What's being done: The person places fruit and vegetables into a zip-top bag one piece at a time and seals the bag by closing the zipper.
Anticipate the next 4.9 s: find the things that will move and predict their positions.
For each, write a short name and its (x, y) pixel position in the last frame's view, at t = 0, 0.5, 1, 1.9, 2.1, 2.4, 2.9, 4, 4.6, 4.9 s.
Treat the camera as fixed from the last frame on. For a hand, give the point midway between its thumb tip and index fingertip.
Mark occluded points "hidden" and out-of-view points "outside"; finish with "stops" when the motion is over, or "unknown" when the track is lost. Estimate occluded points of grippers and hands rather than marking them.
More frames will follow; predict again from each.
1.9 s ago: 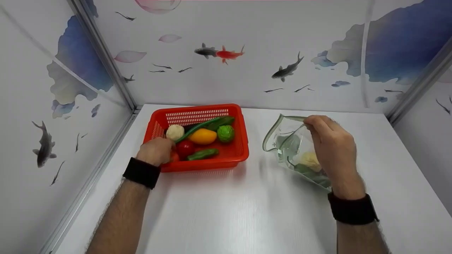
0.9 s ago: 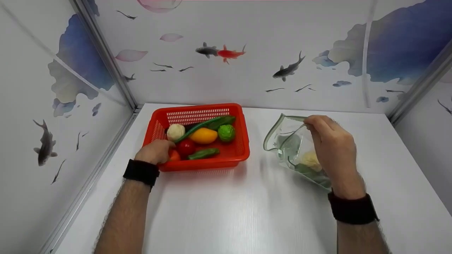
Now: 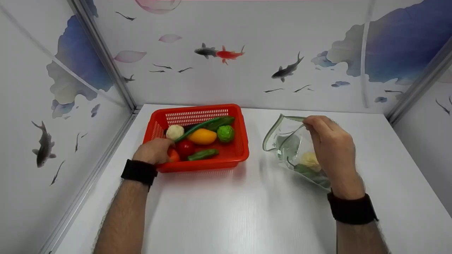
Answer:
round orange fruit: (171, 156) (172, 149) (182, 137) (219, 130) (229, 131) (243, 132) (265, 133) (293, 165) (296, 167) (296, 167)
left hand: (178, 156) (178, 148) (189, 135) (225, 131) (234, 131) (248, 133) (270, 135) (286, 143) (254, 142) (237, 146)

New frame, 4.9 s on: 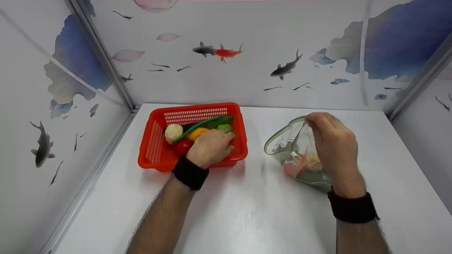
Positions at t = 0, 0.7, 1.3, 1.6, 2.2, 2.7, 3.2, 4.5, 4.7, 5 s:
short thick green pepper: hidden hidden hidden hidden hidden (217, 131) (219, 121) (244, 117) (250, 120) (261, 128)
left hand: (236, 145) (218, 153) (218, 151) (217, 150) (219, 141) (222, 133) (226, 125) (241, 118) (245, 121) (257, 129)

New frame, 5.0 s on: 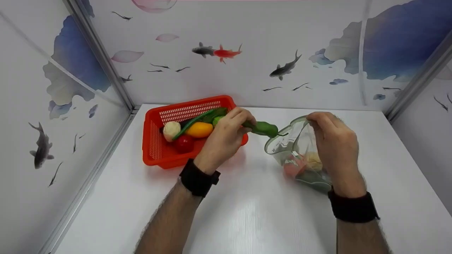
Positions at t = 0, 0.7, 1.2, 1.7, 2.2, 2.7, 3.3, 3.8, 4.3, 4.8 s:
short thick green pepper: (261, 128) (271, 134) (280, 138) (289, 145) (302, 156) (318, 168) stops
left hand: (256, 129) (266, 132) (275, 134) (288, 144) (291, 148) (282, 141) (248, 133) (224, 132) (203, 129) (199, 132)

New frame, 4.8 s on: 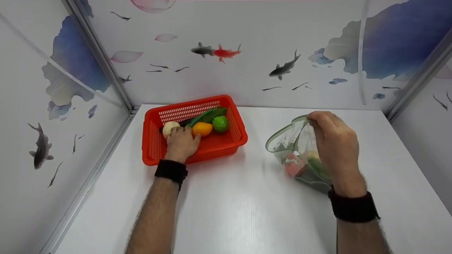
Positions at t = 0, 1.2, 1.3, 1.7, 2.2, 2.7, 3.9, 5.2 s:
long thin green chili: (194, 121) (195, 114) (195, 113) (204, 108) (212, 107) (230, 108) (278, 134) (304, 157)
left hand: (198, 132) (193, 121) (193, 118) (197, 113) (202, 110) (219, 110) (265, 130) (285, 146)

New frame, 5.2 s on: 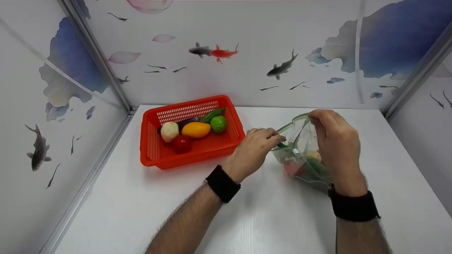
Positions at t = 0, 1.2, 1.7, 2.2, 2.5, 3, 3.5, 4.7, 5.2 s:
clear zip-top bag with green trim: (304, 150) (314, 149) stops
long thin green chili: (301, 157) (312, 166) (313, 167) stops
red tomato: (182, 144) (182, 144) (182, 144) hidden hidden hidden hidden (191, 138) (202, 129)
left hand: (283, 145) (273, 131) (235, 128) (212, 137) (201, 140) (198, 146) (198, 145) (202, 134) (211, 129)
right hand: (315, 118) (341, 111) (343, 111) (346, 113) (347, 114) (345, 113) stops

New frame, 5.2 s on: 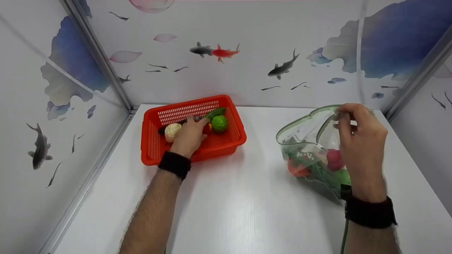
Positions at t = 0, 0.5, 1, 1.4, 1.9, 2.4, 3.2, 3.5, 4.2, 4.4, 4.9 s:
red tomato: (203, 128) (218, 120) (243, 117) (265, 119) (292, 127) (312, 140) (298, 149) stops
left hand: (212, 129) (229, 126) (254, 124) (277, 127) (302, 134) (316, 142) (301, 131) (282, 123) (233, 124) (224, 125) (212, 127)

